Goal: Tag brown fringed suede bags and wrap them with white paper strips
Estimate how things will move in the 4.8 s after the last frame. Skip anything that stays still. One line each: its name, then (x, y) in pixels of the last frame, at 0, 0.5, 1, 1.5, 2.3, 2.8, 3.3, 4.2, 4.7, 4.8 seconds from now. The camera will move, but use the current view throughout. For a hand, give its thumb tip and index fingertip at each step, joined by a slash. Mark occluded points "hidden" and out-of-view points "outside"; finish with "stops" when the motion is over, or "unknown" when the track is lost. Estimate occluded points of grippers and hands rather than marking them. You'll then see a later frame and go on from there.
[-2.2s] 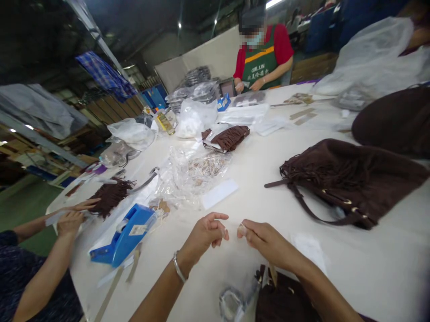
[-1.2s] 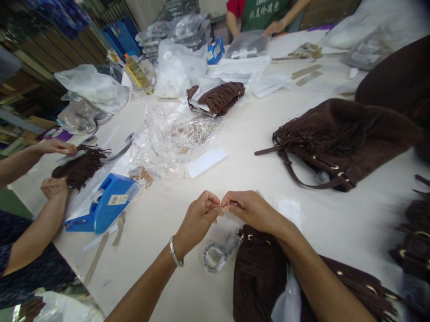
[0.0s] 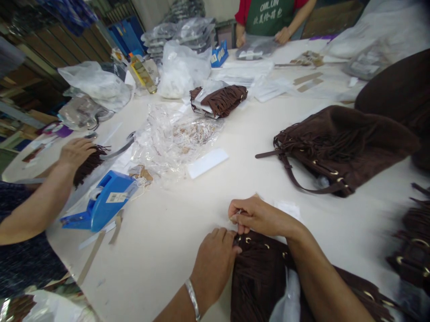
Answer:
brown fringed suede bag: (282, 286) (282, 286) (282, 286) (282, 286) (282, 286) (278, 290) (278, 294) (283, 298) (286, 304) (285, 303)
small coiled wrapped strap: (206, 240) (202, 229) (206, 225) (206, 225) (208, 219) (208, 216) stops
left hand: (236, 248)/(238, 241) (222, 236)/(227, 236) (222, 235)/(227, 236) (222, 236)/(227, 236) (224, 228)/(228, 225) (224, 246)/(227, 238) (234, 238)/(238, 245) (236, 240)/(239, 243) (224, 245)/(221, 252) (220, 245)/(218, 252)
right hand: (235, 219)/(234, 223) (245, 221)/(240, 227) (247, 225)/(242, 230) (246, 226)/(243, 231) (244, 228)/(243, 234) (239, 229)/(241, 233) (240, 229)/(243, 234) (241, 229)/(242, 233) (242, 231)/(236, 229) (241, 232)/(233, 228)

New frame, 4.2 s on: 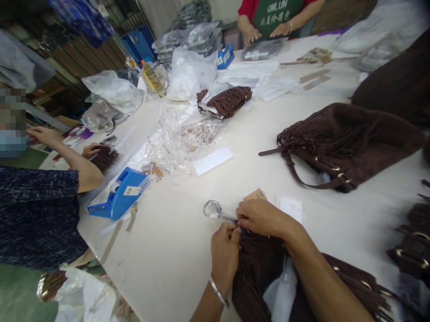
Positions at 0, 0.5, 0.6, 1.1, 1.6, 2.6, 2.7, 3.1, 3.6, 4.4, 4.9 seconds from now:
brown fringed suede bag: (279, 279) (279, 280) (278, 278) (289, 266) (289, 266) (289, 266) (289, 266) (289, 266) (289, 266) (281, 269) (306, 276)
kraft hang tag with string: (255, 196) (255, 196) (256, 197) (258, 195) (252, 207) (250, 214) (247, 214) (237, 211) (189, 230) (203, 236) (203, 236)
small coiled wrapped strap: (212, 209) (212, 209) (212, 209) (212, 209) (212, 209) (212, 209) (212, 209) (212, 209) (212, 209) (212, 209) (225, 199)
left hand: (238, 230)/(241, 234) (227, 233)/(224, 239) (223, 233)/(221, 239) (219, 215)/(220, 213) (231, 214)/(233, 218) (244, 216)/(233, 198) (248, 218)/(234, 197) (245, 209)/(243, 197) (196, 228)/(191, 228) (248, 230)/(253, 218) (256, 239)/(264, 227)
right hand: (243, 219)/(244, 224) (243, 222)/(238, 220) (243, 222)/(236, 219) (238, 217)/(235, 219) (241, 203)/(242, 206) (256, 206)/(247, 203) (252, 206)/(245, 208) (243, 201)/(246, 206) (247, 204)/(246, 208) (240, 192)/(235, 191) (228, 196)/(223, 191)

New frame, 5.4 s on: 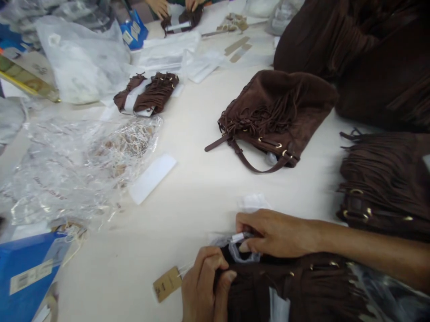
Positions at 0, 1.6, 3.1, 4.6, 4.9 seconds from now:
brown fringed suede bag: (286, 293) (262, 286) outside outside outside
large coiled wrapped strap: hidden hidden outside (428, 272) outside
left hand: (226, 270)/(227, 271) (225, 270)/(223, 255) (234, 273)/(237, 258) outside/(380, 290) outside/(397, 312)
right hand: (247, 249)/(243, 239) (245, 253)/(239, 252) outside outside/(394, 214) outside

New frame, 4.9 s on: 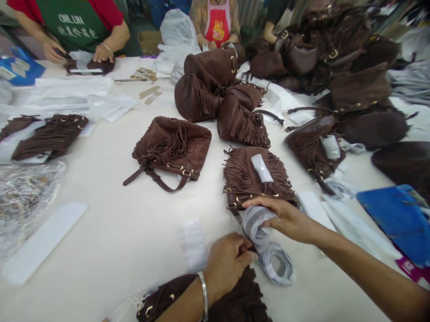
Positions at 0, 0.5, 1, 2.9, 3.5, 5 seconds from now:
brown fringed suede bag: (205, 300) (208, 308) (212, 314) outside outside outside
large coiled wrapped strap: (258, 224) (264, 209) (244, 212) hidden hidden hidden
left hand: (254, 257)/(252, 253) (256, 256)/(253, 252) (211, 296)/(214, 290) (197, 295)/(197, 294) outside outside
right hand: (261, 224)/(245, 207) (260, 208)/(247, 192) (260, 215)/(256, 197) (219, 316)/(196, 300) (215, 315)/(210, 289) outside

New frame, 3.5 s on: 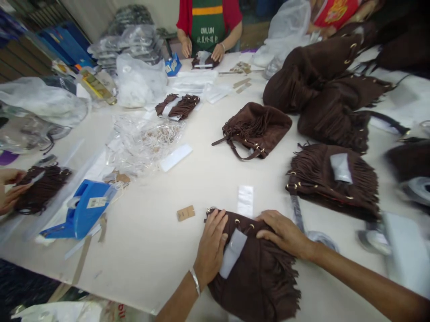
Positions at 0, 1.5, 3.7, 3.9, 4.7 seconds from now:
brown fringed suede bag: (252, 267) (249, 262) hidden (252, 271) (249, 250)
white foam pad: outside outside outside outside (238, 276)
left hand: (225, 236)/(228, 218) (224, 285)/(225, 258) unknown
right hand: (258, 235)/(255, 224) (287, 309)/(263, 292) outside unknown

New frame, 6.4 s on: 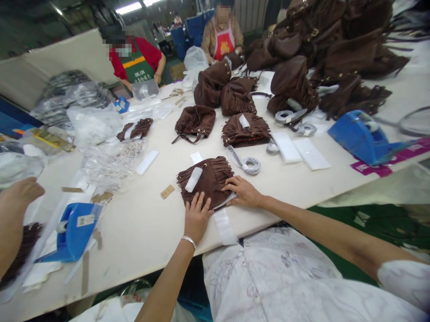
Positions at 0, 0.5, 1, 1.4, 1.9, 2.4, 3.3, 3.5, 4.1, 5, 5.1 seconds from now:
left hand: (211, 210)/(211, 200) (221, 208)/(220, 197) (220, 210)/(220, 197) (221, 209)/(221, 196) (214, 211)/(221, 201) (216, 209)/(220, 199) (204, 215)/(200, 201) (172, 231)/(167, 224) (185, 211)/(187, 207) (200, 192)/(199, 192) (211, 187)/(214, 182)
right hand: (227, 205)/(223, 190) (231, 206)/(226, 190) (243, 183)/(242, 183) (239, 191)/(235, 185) (242, 187)/(240, 189) (224, 181)/(222, 168) (207, 182)/(205, 169) (207, 182)/(205, 170) (207, 182)/(205, 170) (210, 180)/(206, 169) (211, 180)/(206, 169)

